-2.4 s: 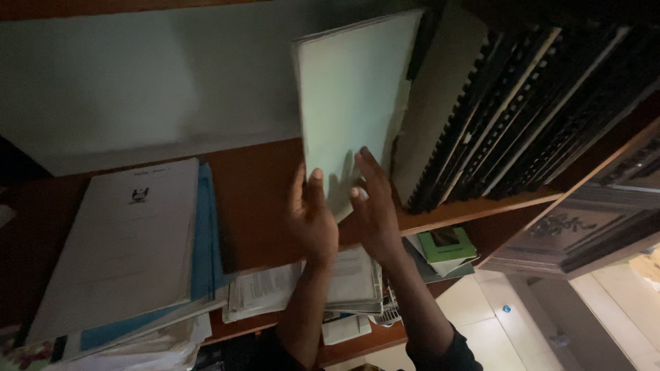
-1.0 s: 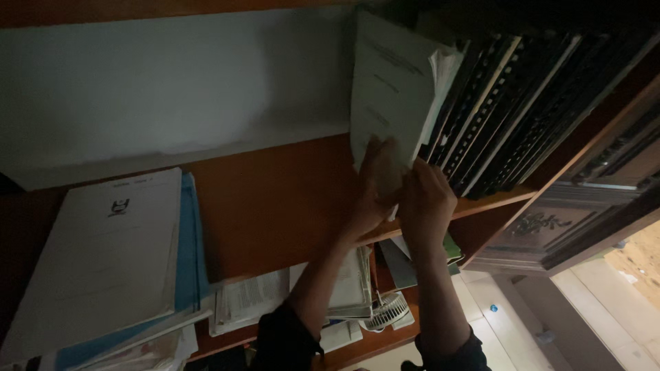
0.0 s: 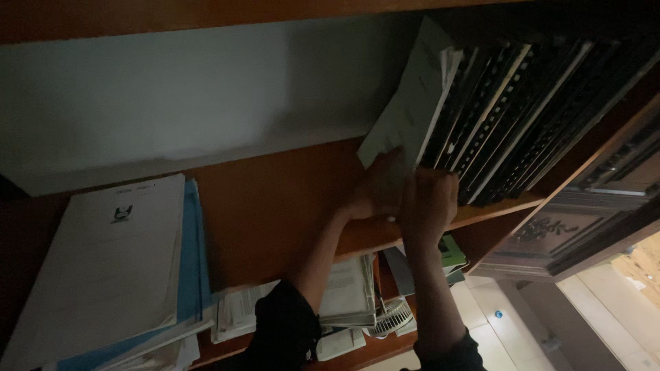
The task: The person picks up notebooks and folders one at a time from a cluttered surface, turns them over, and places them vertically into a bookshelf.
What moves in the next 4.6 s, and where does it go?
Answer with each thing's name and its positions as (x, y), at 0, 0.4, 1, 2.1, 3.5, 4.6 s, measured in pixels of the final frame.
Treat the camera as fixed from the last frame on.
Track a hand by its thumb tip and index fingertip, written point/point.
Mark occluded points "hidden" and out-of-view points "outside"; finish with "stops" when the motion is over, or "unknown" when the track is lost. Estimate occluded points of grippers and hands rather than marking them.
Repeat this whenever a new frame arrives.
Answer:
white paper booklet: (410, 113) (414, 113) (403, 137) stops
bound report with white front and teal back: (107, 266) (107, 266) (107, 266) (107, 266) (107, 266) (88, 258)
left hand: (409, 215)/(400, 148) (408, 213)/(404, 144) (404, 210)/(404, 196) outside outside outside/(1, 329)
right hand: (414, 175)/(422, 174) (412, 188)/(415, 189) (400, 213)/(406, 204) outside outside outside

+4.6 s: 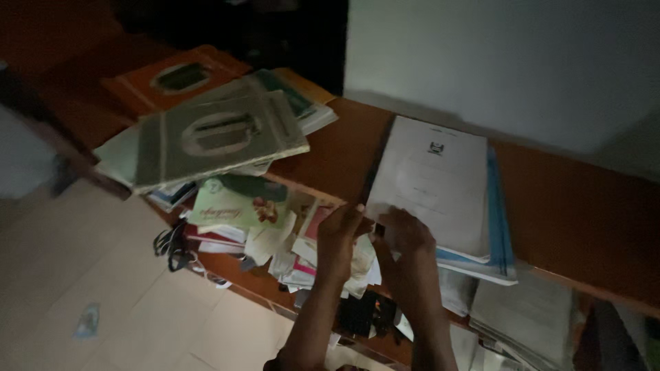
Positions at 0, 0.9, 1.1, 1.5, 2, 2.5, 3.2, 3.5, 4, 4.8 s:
bound report with white front and teal back: (431, 185) (441, 160) (442, 157) (451, 161) (557, 188) outside outside outside outside outside
left hand: (357, 207)/(365, 205) (405, 257)/(409, 222) (400, 262)/(400, 230) (386, 276)/(399, 223) (481, 268)/(494, 233) (632, 313)/(632, 300) outside outside outside outside/(652, 167)
right hand: (372, 236)/(384, 215) (431, 195)/(435, 191) (424, 205)/(428, 204) (409, 225)/(419, 217) (504, 320)/(536, 311) outside outside outside outside outside

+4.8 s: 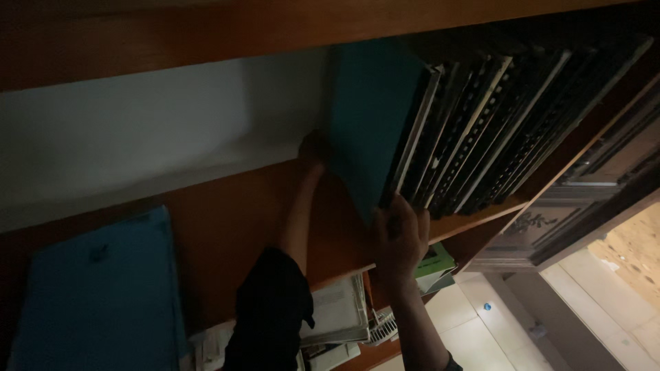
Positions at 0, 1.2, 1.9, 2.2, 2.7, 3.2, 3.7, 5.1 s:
bound report with white front and teal back: (376, 126) (386, 135) (387, 133) (383, 135) (382, 133) (383, 130) (383, 128) (389, 151)
left hand: (327, 138)/(328, 144) (346, 137)/(348, 133) (346, 145)/(346, 135) (348, 145)/(346, 133) (351, 149)/(346, 133) (350, 162)/(344, 141) (371, 206)/(355, 185) (310, 361)/(342, 322)
right hand: (378, 212)/(397, 196) (373, 224)/(392, 206) (374, 219)/(388, 209) (378, 221)/(387, 219) (380, 224)/(385, 224) (374, 228)/(386, 229) (375, 237)/(389, 240) (381, 364)/(372, 317)

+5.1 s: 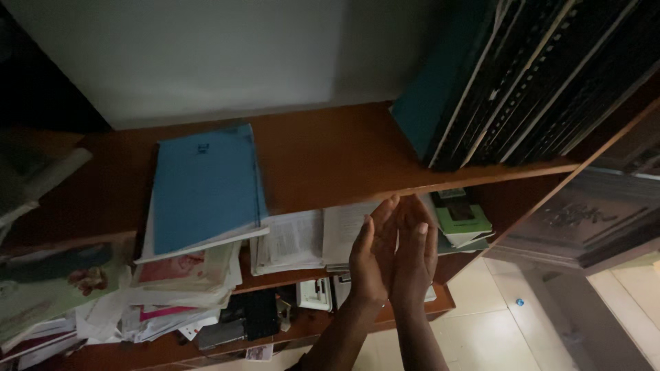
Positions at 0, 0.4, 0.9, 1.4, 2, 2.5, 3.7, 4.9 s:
blue bound report with black spine: (204, 191) (204, 191) (204, 191) (204, 191) (204, 191) (206, 186) (193, 183) (194, 182)
left hand: (365, 222)/(391, 202) (286, 264)/(316, 239) (147, 348)/(188, 310) (75, 361)/(115, 322) (91, 258)/(105, 239) (119, 218)/(128, 202) (136, 250)/(117, 226) (132, 239)/(110, 224)
right hand: (424, 225)/(416, 203) (344, 269)/(346, 239) (200, 347)/(216, 309) (189, 323)/(213, 294) (238, 215)/(253, 206) (245, 203)/(249, 193) (139, 244)/(135, 227) (129, 256)/(116, 234)

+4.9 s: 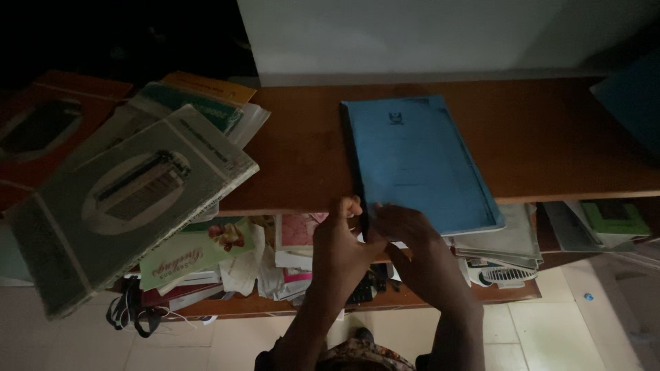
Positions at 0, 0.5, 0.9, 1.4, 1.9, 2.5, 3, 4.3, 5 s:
left hand: (392, 233)/(360, 210) (377, 236)/(362, 211) (381, 228)/(363, 202) (362, 199)/(360, 196) (372, 202)/(364, 200) (370, 209)/(360, 203) (376, 207)/(359, 199) (370, 244)/(365, 222) (367, 238)/(359, 227)
right hand: (384, 250)/(375, 225) (391, 241)/(383, 214) (372, 222)/(364, 184) (374, 193)/(361, 171) (376, 194)/(364, 179) (369, 192)/(358, 172) (387, 197)/(369, 179) (378, 234)/(369, 184) (382, 229)/(374, 187)

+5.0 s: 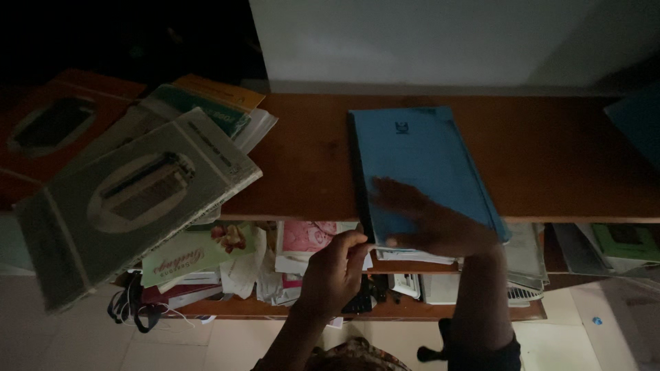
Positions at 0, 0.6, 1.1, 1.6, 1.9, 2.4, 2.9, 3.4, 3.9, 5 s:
blue bound report with black spine: (421, 175) (421, 175) (425, 175) (422, 177) (419, 177) (421, 178) (417, 178) (403, 208) (402, 219) (650, 254)
left hand: (367, 250)/(360, 238) (368, 248)/(358, 232) (374, 249)/(366, 236) (371, 249)/(360, 229) (371, 248)/(359, 226) (371, 246)/(367, 226) (373, 249)/(367, 222) (359, 246)/(358, 226) (359, 254)/(359, 245) (606, 346)/(600, 296)
right hand: (382, 241)/(376, 198) (378, 246)/(368, 208) (385, 253)/(384, 231) (388, 252)/(378, 229) (384, 255)/(386, 225) (378, 259)/(391, 221) (403, 242)/(402, 228) (395, 285)/(393, 271) (352, 328)/(377, 291) outside

